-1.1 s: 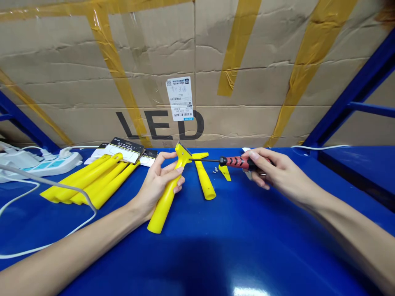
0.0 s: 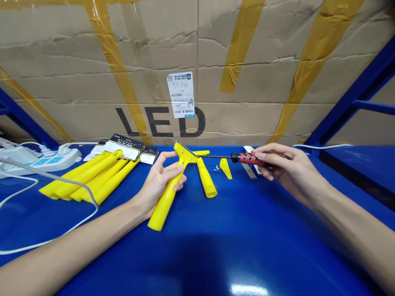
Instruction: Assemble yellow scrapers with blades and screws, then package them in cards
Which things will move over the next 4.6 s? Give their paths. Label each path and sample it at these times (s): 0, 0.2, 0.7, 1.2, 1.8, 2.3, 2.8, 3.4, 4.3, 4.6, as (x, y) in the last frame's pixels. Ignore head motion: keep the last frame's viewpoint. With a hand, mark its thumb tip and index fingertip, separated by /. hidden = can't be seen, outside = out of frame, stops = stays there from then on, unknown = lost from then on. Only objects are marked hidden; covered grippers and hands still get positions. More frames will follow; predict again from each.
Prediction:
red and black screwdriver: (243, 158) (243, 160) (242, 158) (243, 158) (243, 157) (239, 156) (233, 159) (234, 156) (239, 157) (235, 155)
right hand: (254, 154)/(254, 154) (253, 156)/(256, 156) (253, 155)/(254, 153) (253, 156)/(254, 154) (254, 154)/(256, 153) (263, 145)/(258, 144) (255, 150)/(253, 151) (255, 149)/(255, 152) (261, 141)/(257, 152) (256, 149)/(255, 149)

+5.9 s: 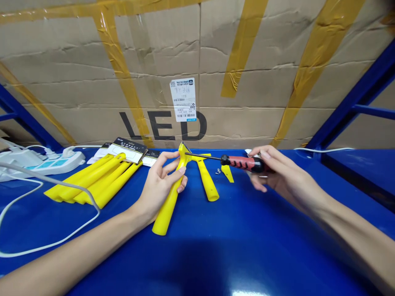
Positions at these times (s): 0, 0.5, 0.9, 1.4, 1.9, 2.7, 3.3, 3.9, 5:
yellow scraper with fitted blade: (172, 192) (172, 192) (170, 189) (170, 190) (170, 185) (170, 186) (171, 185) (177, 193) (180, 196)
red and black screwdriver: (235, 162) (237, 159) (235, 159) (235, 163) (235, 165) (233, 164) (238, 165) (246, 170) (249, 177)
left hand: (193, 168)/(180, 157) (193, 169)/(182, 159) (190, 167)/(180, 157) (190, 167)/(181, 158) (190, 163)/(181, 151) (192, 165)/(180, 156) (192, 166)/(186, 150) (197, 168)/(190, 157) (203, 172)/(197, 160)
right hand: (257, 153)/(252, 157) (257, 162)/(256, 152) (256, 162)/(252, 154) (250, 152)/(248, 162) (246, 157)/(241, 162) (243, 168)/(237, 163) (246, 162)/(243, 171) (246, 178)/(242, 168) (240, 186)/(246, 178)

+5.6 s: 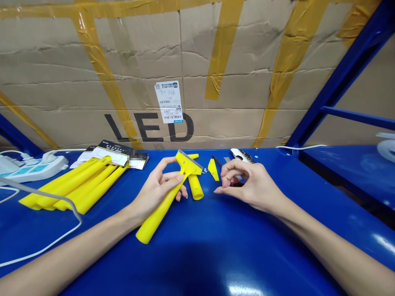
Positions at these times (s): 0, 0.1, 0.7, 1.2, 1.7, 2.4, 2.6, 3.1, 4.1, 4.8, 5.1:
yellow scraper with fitted blade: (165, 199) (167, 198) (197, 182) (196, 155) (187, 147) (201, 149) (200, 149) (207, 150) (221, 182) (79, 159) (92, 177)
red and black screwdriver: (227, 178) (229, 177) (237, 184) stops
black and white packaging card: (243, 156) (243, 156) (247, 159) (245, 147) (219, 169) (220, 171) (221, 168) (221, 166) (208, 143) (98, 130) (106, 151)
left hand: (189, 174)/(183, 162) (192, 174)/(185, 161) (228, 164)/(222, 155) (196, 141)/(192, 130) (186, 134)/(180, 125) (200, 133)/(193, 127) (199, 132)/(192, 126) (208, 136)/(206, 133) (179, 129)/(195, 133) (65, 164)/(72, 149) (86, 184)/(91, 171)
right hand: (214, 192)/(223, 179) (216, 187)/(224, 174) (248, 166)/(243, 157) (246, 148)/(250, 159) (219, 171)/(231, 170) (217, 176)/(221, 156) (219, 172)/(224, 152) (219, 170)/(228, 150) (212, 139)/(222, 133) (115, 128)/(116, 126) (123, 145)/(126, 147)

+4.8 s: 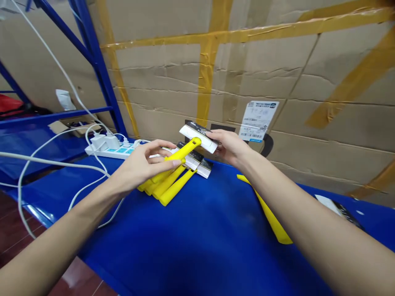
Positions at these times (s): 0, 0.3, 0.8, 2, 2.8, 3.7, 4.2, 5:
yellow scraper with fitted blade: (178, 157) (174, 173) (180, 174) (178, 168) (179, 167) (180, 163) (182, 169) (168, 173)
black and white packaging card: (199, 136) (195, 154) (199, 162) (191, 155) stops
left hand: (183, 162)/(178, 148) (175, 180)/(175, 168) (188, 177)/(187, 161) (186, 170)/(182, 153) (186, 168)/(185, 153) (185, 164)/(180, 161) (190, 165)/(185, 165) outside/(271, 270)
right hand: (206, 135)/(206, 133) (200, 150)/(201, 152) (206, 159)/(206, 158) (202, 173)/(195, 160) (202, 170)/(197, 166) (211, 177)/(209, 179) (216, 177)/(212, 175) unknown

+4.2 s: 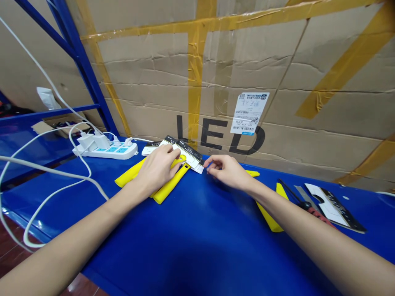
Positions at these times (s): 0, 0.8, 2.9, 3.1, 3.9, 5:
yellow scraper with fitted blade: (175, 165) (166, 171) stops
yellow scraper handle: (263, 206) (263, 206) (263, 206) (263, 206) (263, 206) (247, 195)
left hand: (182, 161)/(178, 161) outside/(262, 258) unknown

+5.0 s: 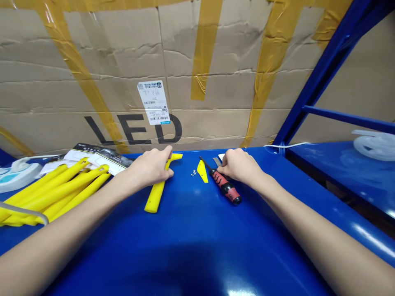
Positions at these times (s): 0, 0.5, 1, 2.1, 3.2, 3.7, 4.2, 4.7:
yellow scraper handle: (158, 183) (186, 175) (181, 171) (180, 174) (167, 175) (164, 174) (164, 175) (166, 179)
metal scraper blade: (218, 162) (222, 156) (214, 165) (207, 169) (197, 168) (193, 168) (194, 168) (195, 171)
small yellow clamp plate: (202, 171) (202, 171) (202, 171) (202, 171) (202, 171) (202, 166) (206, 160) (215, 158)
left hand: (172, 169)/(170, 159) (192, 181)/(199, 160) (184, 177)/(189, 168) (184, 182)/(179, 177) (172, 179)/(173, 174) (165, 180)/(168, 172) (166, 181)/(168, 172) (167, 185)/(165, 177)
right hand: (221, 167)/(224, 166) (224, 155)/(223, 162) (210, 171)/(214, 168) (200, 176)/(205, 167) (208, 172)/(207, 169) (207, 171)/(204, 166) (205, 164)/(207, 165) (202, 158)/(219, 159)

